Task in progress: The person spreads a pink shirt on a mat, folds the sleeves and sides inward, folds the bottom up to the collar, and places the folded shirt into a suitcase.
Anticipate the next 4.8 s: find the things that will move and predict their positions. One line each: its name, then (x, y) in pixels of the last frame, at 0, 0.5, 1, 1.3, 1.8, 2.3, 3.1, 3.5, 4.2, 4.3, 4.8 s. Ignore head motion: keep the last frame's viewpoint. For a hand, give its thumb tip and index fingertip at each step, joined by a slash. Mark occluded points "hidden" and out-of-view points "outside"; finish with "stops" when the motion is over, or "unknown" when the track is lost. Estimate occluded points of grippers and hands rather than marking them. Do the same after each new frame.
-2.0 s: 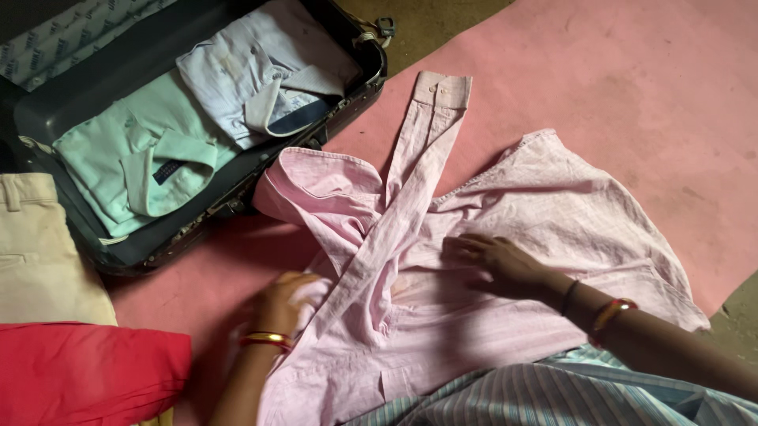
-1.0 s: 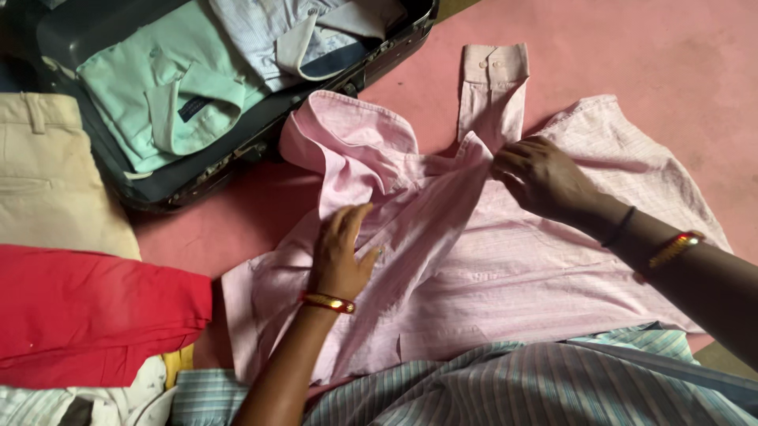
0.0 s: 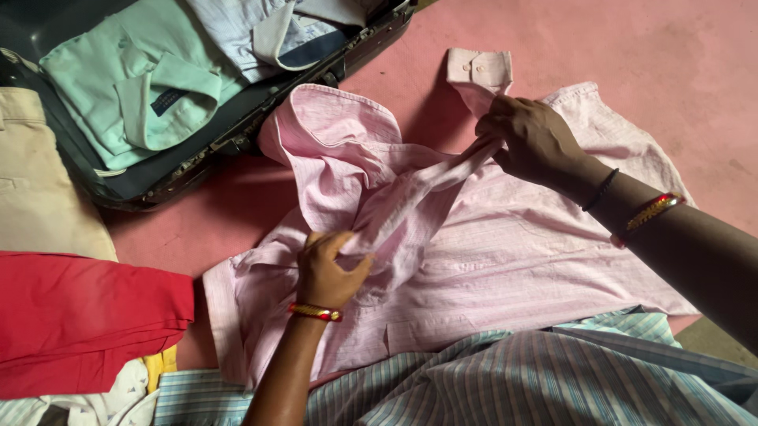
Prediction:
pink long-sleeved shirt: (444, 243) (446, 233) (451, 236) (452, 235) (446, 238) (444, 241) (454, 241) (463, 236) (460, 232) (457, 235) (451, 239)
left hand: (354, 254)/(349, 238) (338, 240)/(345, 221) (325, 294)/(337, 279) (309, 279)/(317, 271) (298, 294)/(308, 278) (277, 337)/(289, 326) (444, 303)/(455, 273) (361, 307)/(338, 269) (349, 331)/(341, 311) (380, 324)/(375, 296) (338, 300)/(324, 263)
right hand: (490, 143)/(488, 138) (584, 98)/(586, 101) (608, 244)/(605, 204) (634, 215)/(627, 189) (656, 214)/(640, 203) (671, 271)/(661, 261) (522, 262)/(514, 242) (535, 256)/(534, 224) (403, 239)/(399, 217) (408, 260)/(399, 221) (557, 225)/(581, 187)

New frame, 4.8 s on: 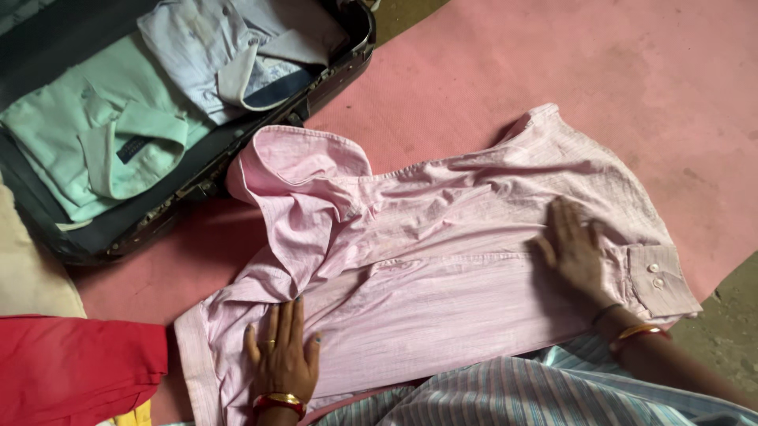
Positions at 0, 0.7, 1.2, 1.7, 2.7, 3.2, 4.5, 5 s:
pink long-sleeved shirt: (429, 260) (439, 261) (441, 261) (451, 283) (459, 286) (442, 271) (432, 241) (430, 246)
left hand: (319, 332)/(301, 295) (346, 245)/(345, 228) (311, 166)/(315, 166) (305, 311)/(307, 306) (182, 53)/(156, 39) (304, 210)/(275, 195) (391, 228)/(384, 190) (288, 207)/(276, 187)
right hand: (533, 238)/(552, 200) (540, 198)/(536, 174) (525, 159)/(508, 143) (563, 190)/(552, 165) (563, 201)/(559, 171) (574, 173)/(562, 162) (414, 232)/(404, 195) (533, 160)/(553, 124)

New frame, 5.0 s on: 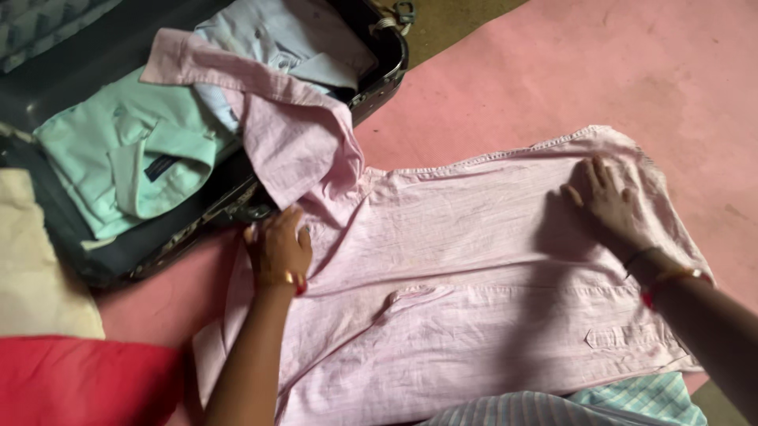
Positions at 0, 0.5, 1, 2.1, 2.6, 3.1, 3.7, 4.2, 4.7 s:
pink long-sleeved shirt: (450, 278) (458, 283) (457, 282) (450, 276) (447, 269) (444, 262) (444, 257) (444, 260) (441, 264)
left hand: (306, 232)/(295, 210) (248, 276)/(234, 263) (303, 270)/(297, 240) (452, 294)/(445, 253) (429, 280)/(415, 237) (429, 277)/(414, 236) (430, 275)/(416, 234) (430, 278)/(415, 235) (425, 281)/(413, 237)
right hand: (561, 193)/(583, 157) (486, 272)/(479, 232) (493, 272)/(482, 233) (525, 256)/(528, 216) (619, 156)/(616, 147) (604, 132)/(605, 133) (617, 110)/(620, 113) (476, 169)/(477, 163) (467, 177)/(471, 178)

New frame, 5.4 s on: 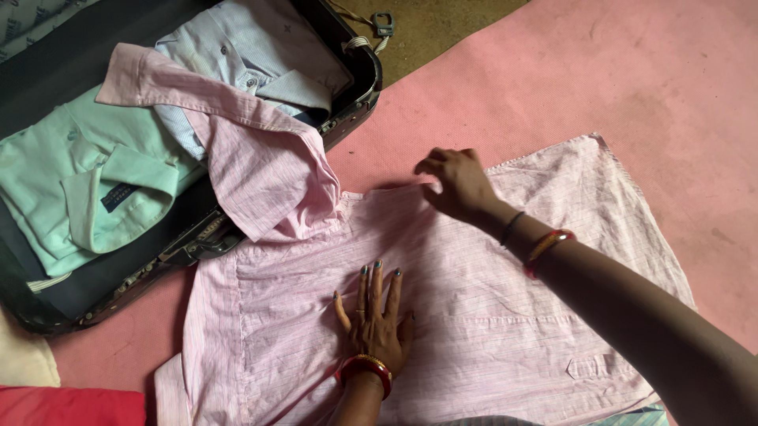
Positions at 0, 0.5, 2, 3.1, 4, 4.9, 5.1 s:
pink long-sleeved shirt: (426, 296) (433, 296) (424, 282) (426, 280) (424, 289) (424, 317) (430, 318)
left hand: (408, 313)/(399, 271) (412, 319)/(412, 278) (407, 262)/(377, 222) (405, 258)/(375, 218) (401, 256)/(371, 217) (361, 304)/(341, 263) (264, 301)/(242, 268)
right hand: (423, 188)/(419, 178) (358, 200)/(364, 196) (517, 228)/(540, 186) (463, 233)/(459, 200) (567, 235)/(593, 199) (434, 299)/(436, 246) (440, 298)/(442, 246)

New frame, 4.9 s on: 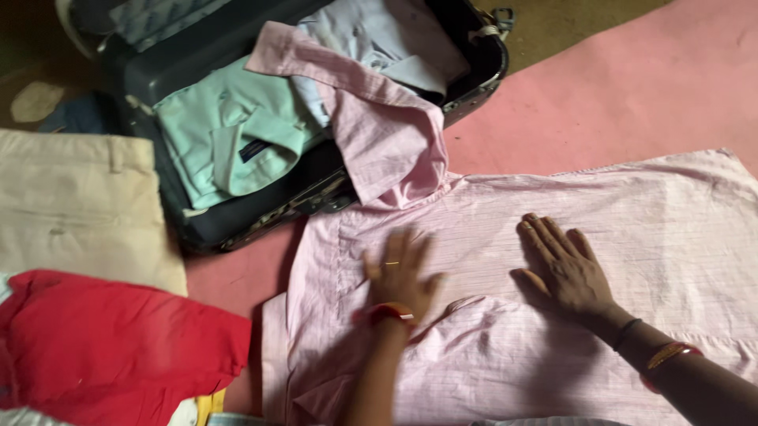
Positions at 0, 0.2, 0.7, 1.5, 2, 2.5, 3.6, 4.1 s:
pink long-sleeved shirt: (503, 290) (509, 293) (506, 292) (502, 294) (495, 295) (498, 291) (507, 272) (501, 271)
left hand: (440, 272)/(426, 231) (350, 256)/(336, 224) (329, 230)/(329, 226) (436, 280)/(420, 238) (347, 263)/(325, 232) (392, 266)/(371, 231) (465, 233)/(447, 196) (460, 226)/(443, 196)
right hand: (517, 273)/(525, 223) (522, 275)/(530, 225) (517, 273)/(526, 225) (518, 272)/(524, 223) (514, 269)/(519, 222) (625, 256)/(654, 215) (574, 219)/(592, 183) (619, 185)/(644, 152)

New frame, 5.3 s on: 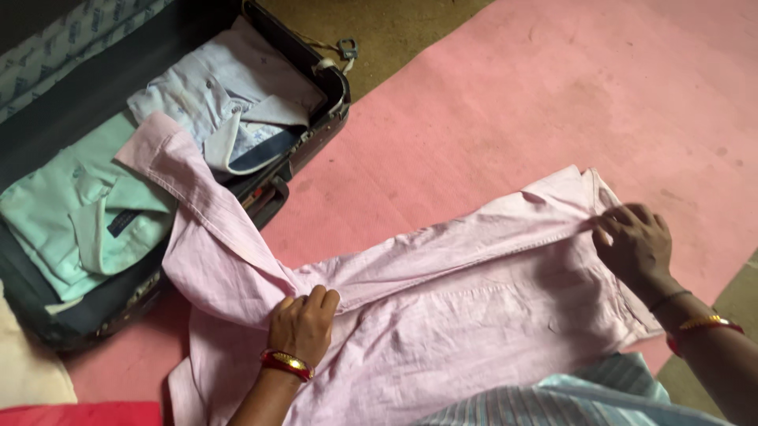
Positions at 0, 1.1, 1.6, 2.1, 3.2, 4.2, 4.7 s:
pink long-sleeved shirt: (409, 314) (422, 336) (419, 326) (411, 320) (412, 329) (422, 362) (410, 352)
left hand: (324, 307)/(328, 304) (414, 295)/(408, 260) (410, 299)/(371, 261) (410, 296)/(371, 259) (409, 301)/(371, 261) (214, 305)/(213, 277) (219, 249)/(227, 239)
right hand: (597, 227)/(594, 223) (526, 269)/(511, 233) (501, 254)/(507, 217) (589, 184)/(597, 190) (559, 231)/(585, 194) (459, 318)/(433, 283) (280, 278)/(279, 245)

